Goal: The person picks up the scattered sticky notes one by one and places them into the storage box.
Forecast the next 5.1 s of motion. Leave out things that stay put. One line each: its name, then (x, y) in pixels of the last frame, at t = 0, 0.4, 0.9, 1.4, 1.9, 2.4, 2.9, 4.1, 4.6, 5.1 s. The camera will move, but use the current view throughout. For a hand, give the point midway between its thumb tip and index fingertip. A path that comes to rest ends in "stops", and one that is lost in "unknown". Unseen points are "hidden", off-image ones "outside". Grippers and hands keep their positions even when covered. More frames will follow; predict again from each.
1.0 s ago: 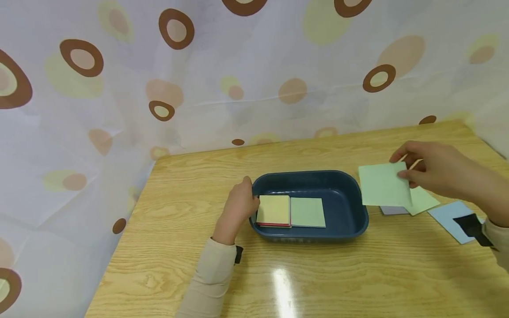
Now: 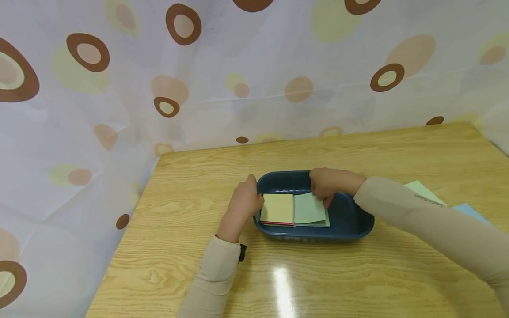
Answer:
right hand: (319, 192) (317, 202) (311, 209) (291, 212) (288, 212) (279, 210) (277, 211) (353, 170) unknown

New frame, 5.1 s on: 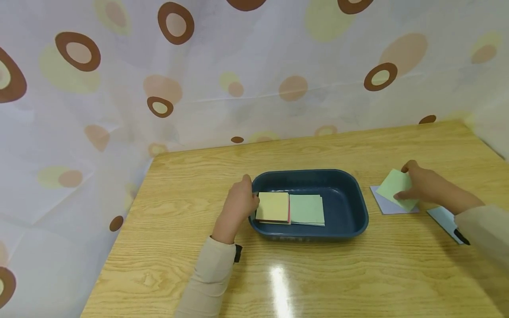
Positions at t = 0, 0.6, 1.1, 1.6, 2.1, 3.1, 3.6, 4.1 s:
light green sticky note pad: hidden (396, 190) (392, 164) (309, 199) (305, 208) stops

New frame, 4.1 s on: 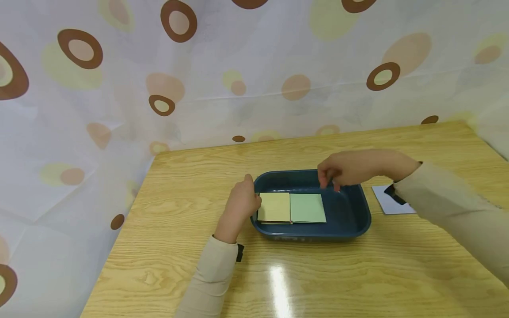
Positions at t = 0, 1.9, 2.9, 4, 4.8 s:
lavender sticky note pad: (392, 201) (385, 189) (386, 168) (307, 205) (307, 208)
right hand: (334, 182) (387, 179) (383, 169) (306, 205) (299, 204)

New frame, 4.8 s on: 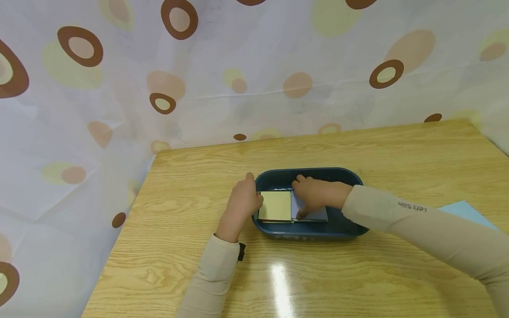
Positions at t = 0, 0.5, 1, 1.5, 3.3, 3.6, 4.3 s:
light blue sticky note pad: (467, 214) (467, 214) (467, 214) (467, 214) hidden (439, 188) (318, 198)
right hand: (300, 203) (298, 206) (300, 206) (298, 189) unknown

